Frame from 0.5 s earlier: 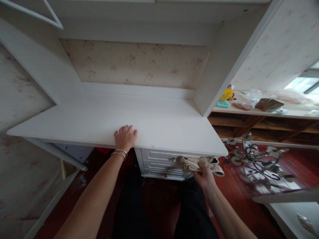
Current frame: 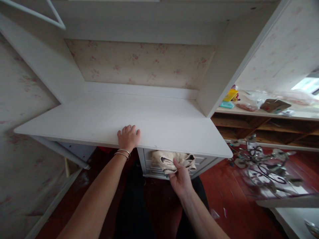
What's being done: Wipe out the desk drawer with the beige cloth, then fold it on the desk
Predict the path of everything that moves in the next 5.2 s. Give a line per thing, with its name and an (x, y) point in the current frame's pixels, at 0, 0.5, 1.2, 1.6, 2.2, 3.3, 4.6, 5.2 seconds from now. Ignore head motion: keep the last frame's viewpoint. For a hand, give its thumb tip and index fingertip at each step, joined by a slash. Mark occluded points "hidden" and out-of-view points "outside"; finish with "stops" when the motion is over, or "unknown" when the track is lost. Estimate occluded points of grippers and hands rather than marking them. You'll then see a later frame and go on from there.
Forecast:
beige patterned cloth: (172, 161) (161, 166) (204, 170) (174, 129) (156, 126) stops
right hand: (173, 159)/(174, 154) (161, 163)/(162, 161) (201, 169)/(202, 161) (173, 128)/(174, 122) (166, 144)/(164, 144) (219, 137)/(220, 140) stops

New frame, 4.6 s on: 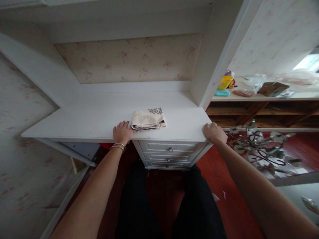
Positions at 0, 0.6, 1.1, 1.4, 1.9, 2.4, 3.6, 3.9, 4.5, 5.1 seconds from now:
beige patterned cloth: (149, 119) (149, 119) (149, 119) (149, 119) (149, 119) (149, 119) (150, 120) (148, 120) (152, 131) (156, 137)
white-fronted wooden desk drawer: (169, 147) (169, 147) (169, 147) (169, 147) (169, 148) (168, 148) hidden hidden hidden (178, 184)
left hand: (131, 126)/(129, 122) (132, 126)/(129, 122) (131, 126)/(129, 122) (132, 126)/(129, 122) (131, 126)/(129, 122) (131, 126)/(129, 122) (144, 124)/(143, 118) (156, 131)/(155, 119) (157, 145)/(157, 135) (152, 148)/(161, 139)
right hand: (208, 125)/(211, 127) (208, 125)/(211, 127) (208, 126)/(210, 128) (215, 145)/(214, 147) (169, 151)/(167, 150) (169, 149)/(167, 151) unknown

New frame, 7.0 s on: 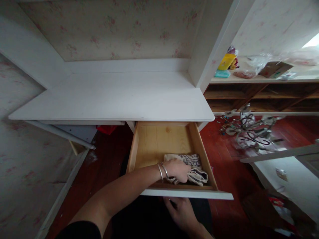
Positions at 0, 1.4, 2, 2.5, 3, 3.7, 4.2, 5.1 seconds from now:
beige patterned cloth: (185, 169) (163, 135) (180, 139) (187, 173) (156, 168) (157, 135) (180, 137) (163, 172)
left hand: (183, 179)/(186, 175) (159, 143)/(169, 136) (182, 148)/(185, 144) (188, 180)/(189, 175) (156, 174)/(160, 173) (155, 142)/(162, 138) (182, 144)/(185, 139) (159, 178)/(161, 177)

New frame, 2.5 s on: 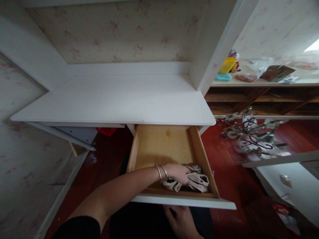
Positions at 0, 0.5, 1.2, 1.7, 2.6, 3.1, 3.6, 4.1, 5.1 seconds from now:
beige patterned cloth: (187, 179) (156, 173) (157, 138) (181, 140) (163, 177) (153, 147) (146, 143) (153, 132) (187, 138)
left hand: (188, 186)/(189, 181) (156, 178)/(159, 177) (155, 145)/(162, 141) (182, 148)/(186, 143) (158, 183)/(161, 182) (151, 153)/(158, 147) (150, 144)/(150, 140) (159, 131)/(155, 126) (191, 142)/(195, 135)

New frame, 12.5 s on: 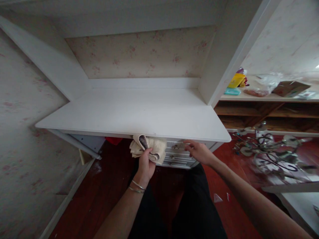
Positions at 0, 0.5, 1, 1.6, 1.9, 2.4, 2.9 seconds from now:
beige patterned cloth: (148, 149) (157, 147) (195, 149) (182, 156) (160, 152) (176, 149) (202, 154)
left hand: (153, 148)/(151, 143) (163, 145)/(160, 141) (199, 144)/(198, 141) (180, 152)/(183, 150) (160, 148)/(160, 146) (176, 144)/(176, 140) (195, 150)/(203, 147)
right hand: (186, 146)/(183, 144) (216, 123)/(219, 123) stops

